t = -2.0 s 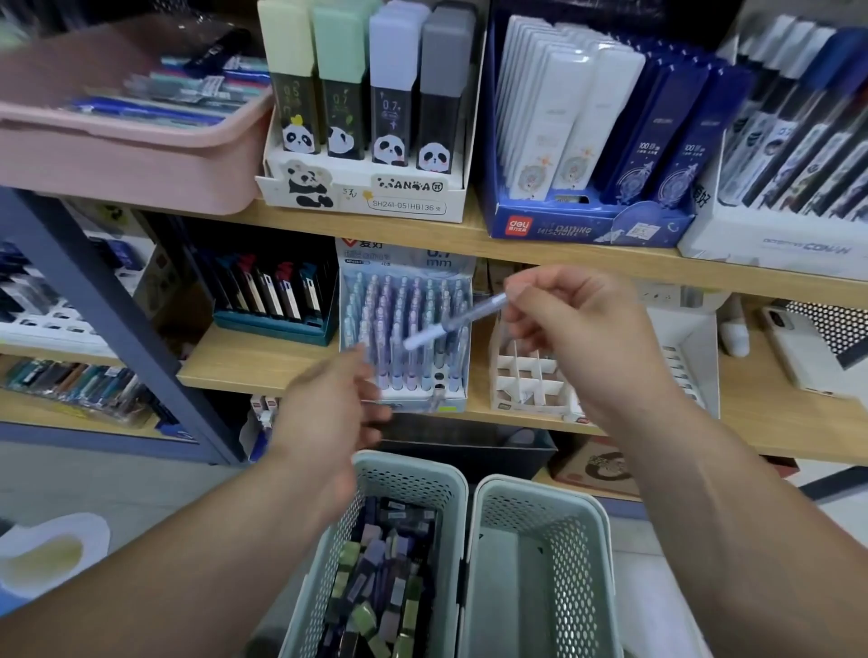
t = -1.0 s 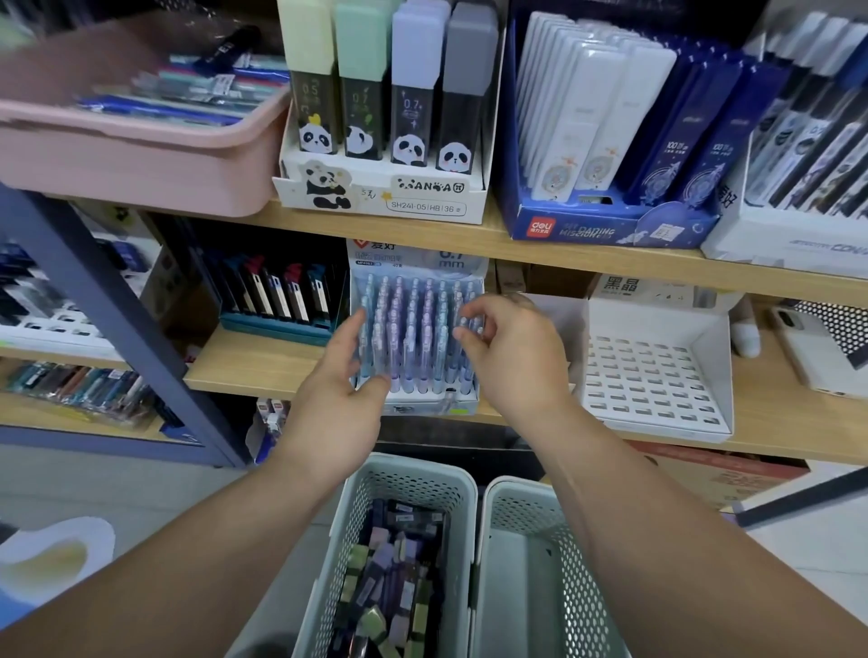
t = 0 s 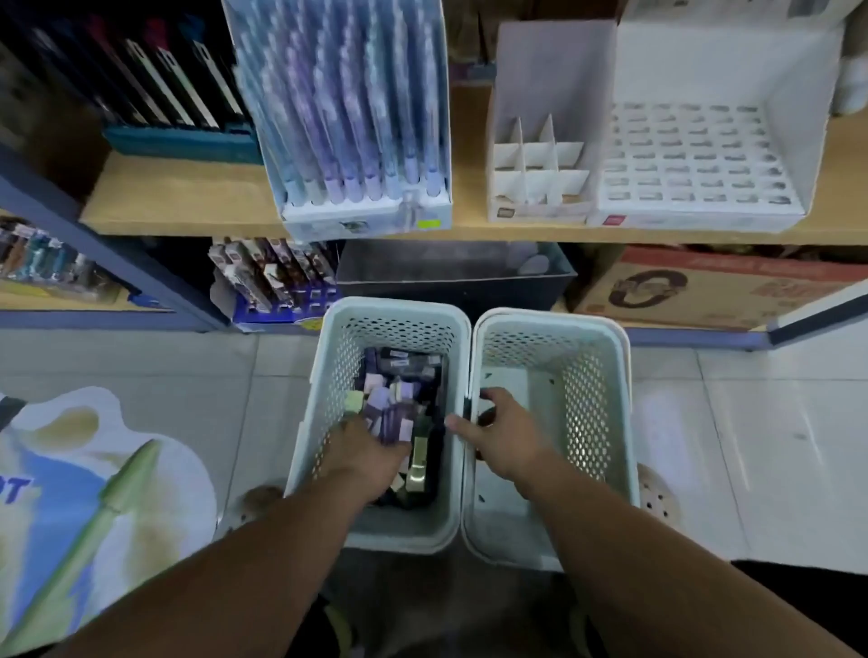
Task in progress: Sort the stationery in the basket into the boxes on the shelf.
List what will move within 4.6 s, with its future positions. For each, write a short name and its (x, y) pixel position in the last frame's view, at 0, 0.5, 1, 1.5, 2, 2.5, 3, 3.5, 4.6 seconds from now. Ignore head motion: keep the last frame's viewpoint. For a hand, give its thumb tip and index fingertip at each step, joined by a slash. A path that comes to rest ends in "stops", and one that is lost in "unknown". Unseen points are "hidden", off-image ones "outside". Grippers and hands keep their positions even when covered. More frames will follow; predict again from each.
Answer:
bunch of pastel lead refill cases: (387, 411) (392, 403) (408, 394) (402, 386) (320, 402) (241, 416) (271, 410) (500, 402) (421, 197)
green-capped lead refill case: hidden hidden hidden hidden hidden (375, 486) (380, 438) (616, 298) (540, 136)
pink-capped lead refill case: hidden hidden hidden hidden hidden hidden hidden (472, 144) (405, 52)
green-capped lead refill case: hidden hidden hidden hidden hidden hidden hidden (487, 476) (445, 296)
pink-capped lead refill case: hidden hidden hidden hidden hidden hidden hidden (443, 342) (409, 210)
left hand: (411, 443)/(377, 429) (431, 432)/(356, 419) (425, 427)/(392, 412) (414, 423)/(403, 415) (352, 433)/(346, 414) (286, 442)/(299, 424) (315, 449)/(310, 435) (535, 438)/(524, 406) (486, 263)/(475, 253)
right hand: (445, 412)/(479, 389) (448, 414)/(479, 388) (450, 413)/(479, 391) (449, 413)/(480, 389) (406, 423)/(406, 405) (401, 470)/(394, 457) (368, 441)/(361, 413) (600, 258)/(606, 250) (563, 89)/(563, 95)

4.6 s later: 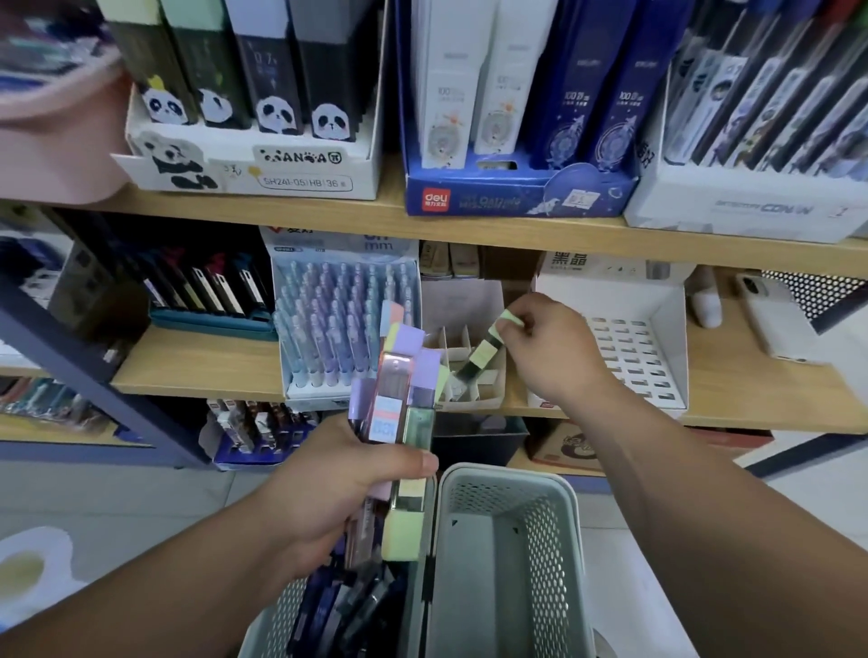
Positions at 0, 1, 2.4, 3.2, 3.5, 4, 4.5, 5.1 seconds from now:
bunch of pastel lead refill cases: (395, 431) (378, 439) (434, 452) (391, 451) (392, 448) (396, 444) (436, 447) (447, 465)
green-capped lead refill case: (486, 350) (433, 316) stops
pink-capped lead refill case: (391, 322) (376, 334) (444, 358) (468, 315) (465, 322) (465, 318) (465, 327) (465, 340)
purple-capped lead refill case: hidden hidden hidden (396, 361) (397, 356) (398, 348) (439, 356) (463, 327)
green-capped lead refill case: (410, 488) (392, 498) (439, 513) (406, 497) (408, 492) (414, 482) (452, 489) (456, 505)
pink-capped lead refill case: (387, 421) (369, 431) (435, 442) (381, 430) (382, 425) (386, 418) (429, 420) (438, 438)
left hand: (438, 471)/(434, 447) (418, 473)/(416, 452) (471, 503)/(454, 484) (434, 487)/(431, 474) (435, 479)/(434, 462) (438, 468)/(440, 456) (484, 477)/(467, 451) (482, 497)/(477, 476)
right hand: (501, 319)/(501, 323) (453, 317)/(445, 289) (438, 326)/(437, 312) (481, 296)/(473, 287) (476, 301)/(468, 288) (483, 304)/(483, 291) (440, 344)/(437, 345) (497, 288)/(491, 296)

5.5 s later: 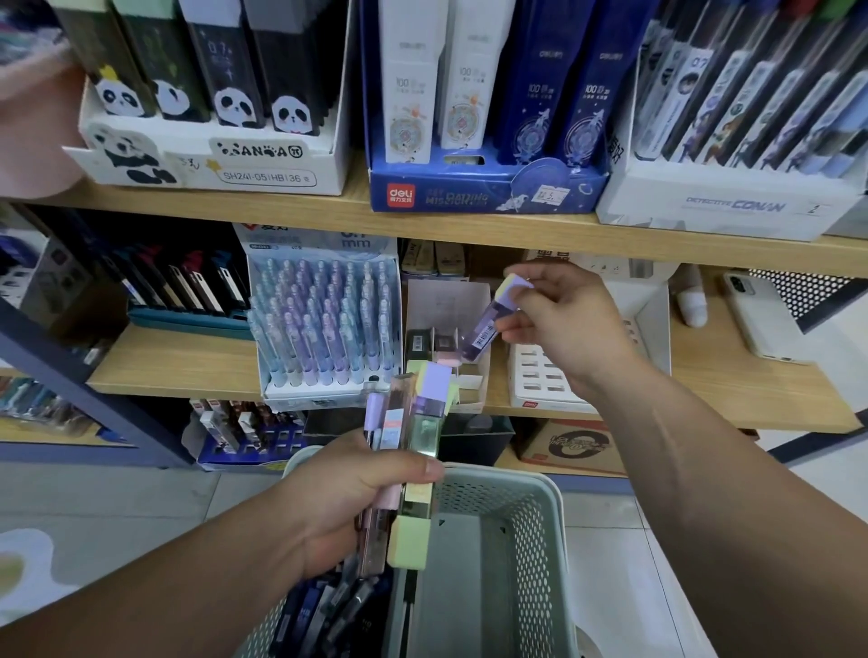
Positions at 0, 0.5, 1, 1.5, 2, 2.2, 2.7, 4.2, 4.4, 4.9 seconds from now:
bunch of pastel lead refill cases: (406, 461) (385, 446) (380, 441) (375, 439) (370, 440) (370, 440) (366, 436) (397, 448) (401, 449) (406, 440)
green-capped lead refill case: (419, 351) (419, 351) (419, 351) (419, 351) (419, 351) (419, 351) (413, 357) (419, 309) stops
pink-capped lead refill case: (445, 347) (445, 347) (445, 347) (445, 347) (440, 328) (439, 319) (430, 309) stops
purple-capped lead refill case: (494, 317) (474, 311) (458, 318) (455, 323) (455, 303) stops
purple-capped lead refill case: (431, 396) (410, 378) (407, 370) (400, 368) (396, 368) (396, 369) (391, 365) (436, 371) (460, 354) (500, 338)
green-capped lead refill case: (416, 495) (401, 476) (397, 471) (391, 468) (386, 471) (384, 472) (382, 468) (414, 473) (417, 470) (424, 462)
pink-capped lead refill case: (392, 434) (373, 419) (367, 414) (362, 412) (358, 414) (356, 414) (352, 411) (384, 417) (387, 418) (391, 410)
left hand: (442, 487)/(440, 471) (428, 459)/(425, 448) (424, 454)/(412, 441) (415, 453)/(412, 439) (411, 455)/(408, 447) (408, 458)/(407, 440) (407, 451)/(408, 439) (448, 466)/(445, 453) (447, 463)/(449, 448) (453, 449)/(449, 433)
right hand: (517, 286)/(508, 271) (501, 309)/(481, 289) (491, 286)/(473, 281) (480, 299)/(471, 288) (451, 307)/(459, 307) (459, 294)/(460, 295) (419, 377)/(417, 341) (429, 337)/(436, 341) (467, 301)/(463, 308) (514, 276)/(505, 282)

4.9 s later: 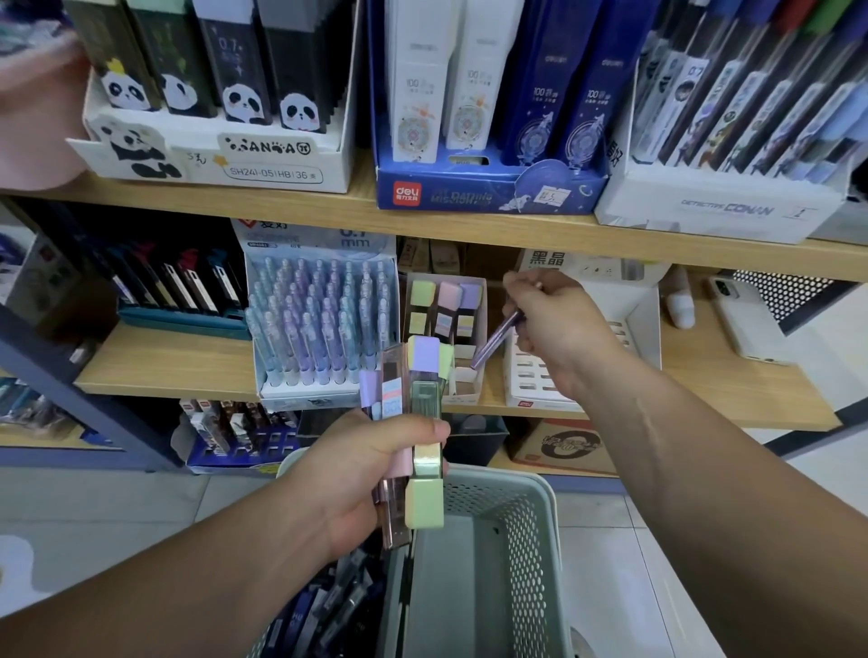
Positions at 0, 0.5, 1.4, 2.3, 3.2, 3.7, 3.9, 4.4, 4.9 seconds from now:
bunch of pastel lead refill cases: (408, 437) (391, 433) (386, 425) (398, 434) (384, 432) (377, 430) (376, 430) (374, 426) (382, 428)
purple-capped lead refill case: (496, 338) (485, 305) (465, 323) (466, 325) (466, 325) (466, 325) hidden hidden hidden
purple-capped lead refill case: (423, 366) (399, 355) (383, 344) (409, 355) (474, 283) (468, 298) (460, 313) (446, 310) (446, 310)
green-capped lead refill case: (445, 366) (427, 359) (420, 351) hidden (426, 375) (420, 372) (419, 372) (417, 367) (424, 365)
green-capped lead refill case: (426, 459) (407, 454) (402, 447) (415, 457) (399, 453) (392, 451) (391, 451) (390, 446) (400, 447)
pink-capped lead refill case: (393, 407) (377, 403) (370, 397) (385, 404) (369, 401) (362, 399) (361, 399) (359, 396) (369, 396)
left hand: (455, 445)/(451, 430) (435, 442)/(436, 427) (430, 431)/(429, 415) (453, 454)/(446, 431) (426, 436)/(422, 432) (417, 434)/(414, 430) (416, 434)/(413, 430) (414, 430)/(414, 429) (424, 429)/(422, 425)
right hand: (511, 277)/(502, 282) (497, 291)/(487, 267) (450, 287)/(455, 301) (407, 359)/(411, 341) (502, 283)/(505, 300) (490, 277)/(486, 283) (481, 292)/(478, 280) (481, 301)/(478, 288) (431, 342)/(429, 340)

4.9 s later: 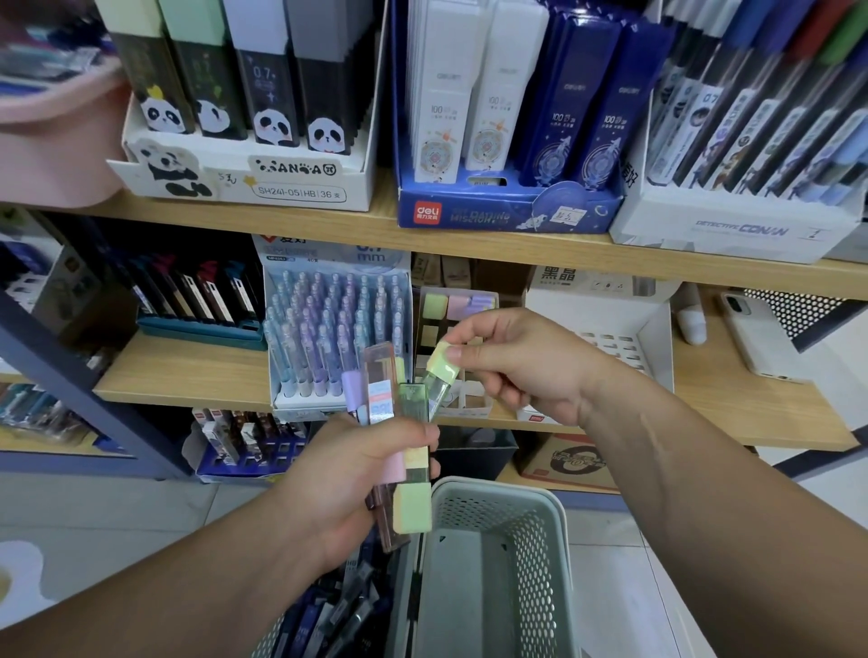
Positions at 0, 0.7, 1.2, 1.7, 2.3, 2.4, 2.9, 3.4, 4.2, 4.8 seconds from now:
bunch of pastel lead refill cases: (396, 441) (359, 438) (350, 439) (357, 433) (353, 415) (356, 414) (366, 447) (348, 444) (347, 443) (357, 446)
green-capped lead refill case: (438, 379) (459, 314) (435, 331) (433, 329) stops
green-capped lead refill case: (414, 460) (356, 455) (316, 444) (324, 435) (409, 392) (422, 414) (456, 355) (384, 307) (418, 329) (446, 352)
pink-capped lead refill case: (384, 408) (350, 406) (341, 406) (346, 399) (346, 390) (349, 389) (368, 416) (352, 412) (350, 411) (362, 414)
pink-capped lead refill case: hidden hidden hidden hidden (381, 483) (380, 483) (364, 512) (347, 507) (346, 506) (358, 508)
left hand: (439, 443)/(436, 438) (416, 445)/(401, 439) (395, 438)/(392, 433) (407, 424)/(405, 418) (407, 407)/(409, 400) (407, 404)/(409, 399) (415, 398)/(407, 420) (394, 402)/(388, 411) (392, 405)/(387, 416) (405, 406)/(399, 421)
right hand: (444, 355)/(442, 353) (480, 310)/(497, 322) (443, 317)/(437, 302) (391, 341)/(403, 363) (481, 381)/(459, 346) (481, 429)/(433, 386) (456, 335)/(448, 318) (435, 300)/(441, 293) (458, 319)/(462, 310) (447, 328)/(465, 294)

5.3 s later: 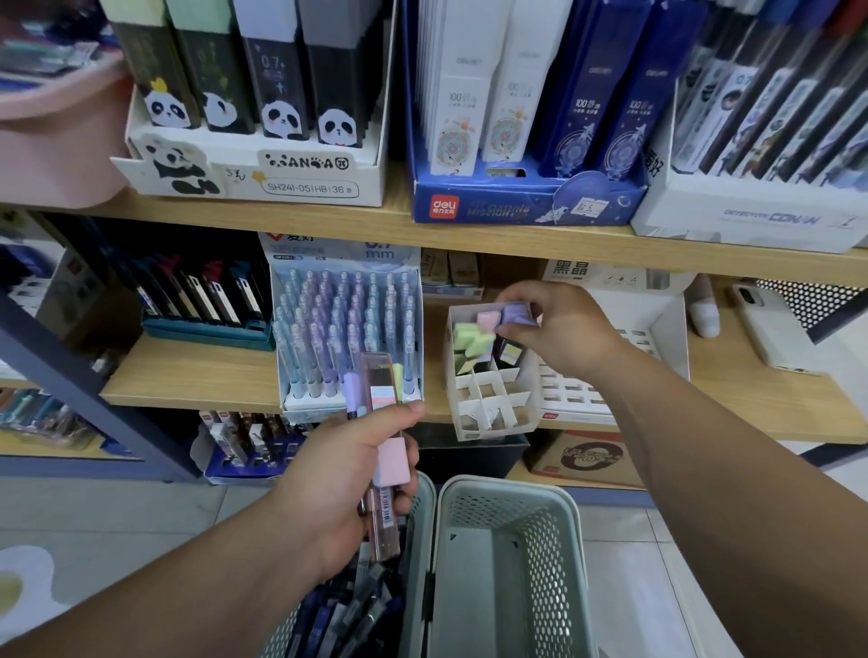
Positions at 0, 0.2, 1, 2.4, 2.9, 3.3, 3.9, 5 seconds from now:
bunch of pastel lead refill cases: (381, 450) (380, 449) (385, 448) (414, 447) (434, 451) (420, 435) (419, 454) (415, 410)
white divided display box: (494, 373) (492, 372) (492, 375) (504, 377) (530, 372) stops
pink-capped lead refill case: (384, 418) (383, 416) (387, 417) (419, 416) (469, 431) (487, 427) (504, 314) hidden
pink-capped lead refill case: (384, 513) (383, 511) (387, 511) (412, 510) (429, 484) (423, 465) (418, 482) (460, 438)
left hand: (429, 411)/(420, 422) (427, 409)/(418, 420) (431, 409)/(423, 416) (466, 416)/(453, 429) (490, 429)/(485, 426) (478, 409)/(472, 411) (433, 412)/(470, 417) (430, 361)/(461, 375)
right hand: (499, 329)/(495, 308) (496, 342)/(499, 306) (461, 380)/(467, 299) (496, 312)/(502, 296) (474, 389)/(465, 363) (497, 442)/(453, 378) (514, 291)/(512, 291) (433, 448)/(440, 373)

